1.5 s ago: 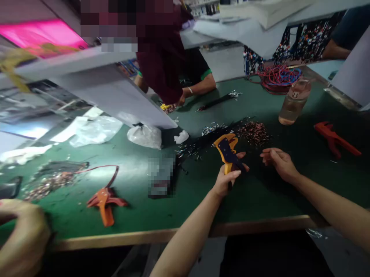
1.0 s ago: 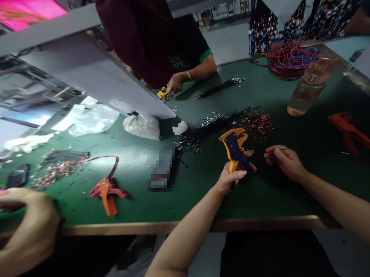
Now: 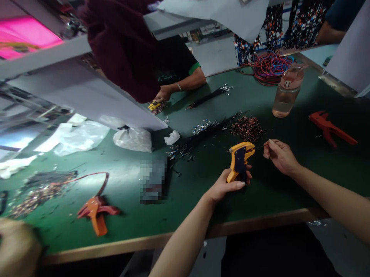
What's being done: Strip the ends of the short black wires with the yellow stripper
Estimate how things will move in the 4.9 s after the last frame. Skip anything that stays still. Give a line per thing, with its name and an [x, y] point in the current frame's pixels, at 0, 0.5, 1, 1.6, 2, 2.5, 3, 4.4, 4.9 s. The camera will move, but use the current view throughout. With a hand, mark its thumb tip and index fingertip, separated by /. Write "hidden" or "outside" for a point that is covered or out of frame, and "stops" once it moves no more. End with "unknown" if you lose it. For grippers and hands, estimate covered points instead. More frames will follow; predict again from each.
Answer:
yellow and navy wire stripper: [240, 160] [241, 162] [239, 158] [225, 152] [225, 152] [228, 153] [239, 157] [231, 153] [230, 153]
thin black wire: [273, 143] [272, 144] [271, 145] [271, 145] [270, 156] [257, 159] [259, 160] [270, 153] [269, 154]
left hand: [244, 186]/[250, 169] [247, 182]/[250, 175] [246, 175]/[242, 179] [235, 173]/[239, 163] [236, 176]/[241, 158] [235, 178]/[245, 163] [242, 182]/[252, 172] [241, 175]/[246, 162] [241, 174]/[242, 163]
right hand: [268, 141]/[265, 147] [266, 142]/[263, 149] [265, 143]/[262, 150] [263, 144]/[261, 150] [257, 156]/[253, 158] [254, 154]/[249, 154] [252, 155]/[255, 161] [269, 151]/[259, 154] [267, 153]/[257, 156]

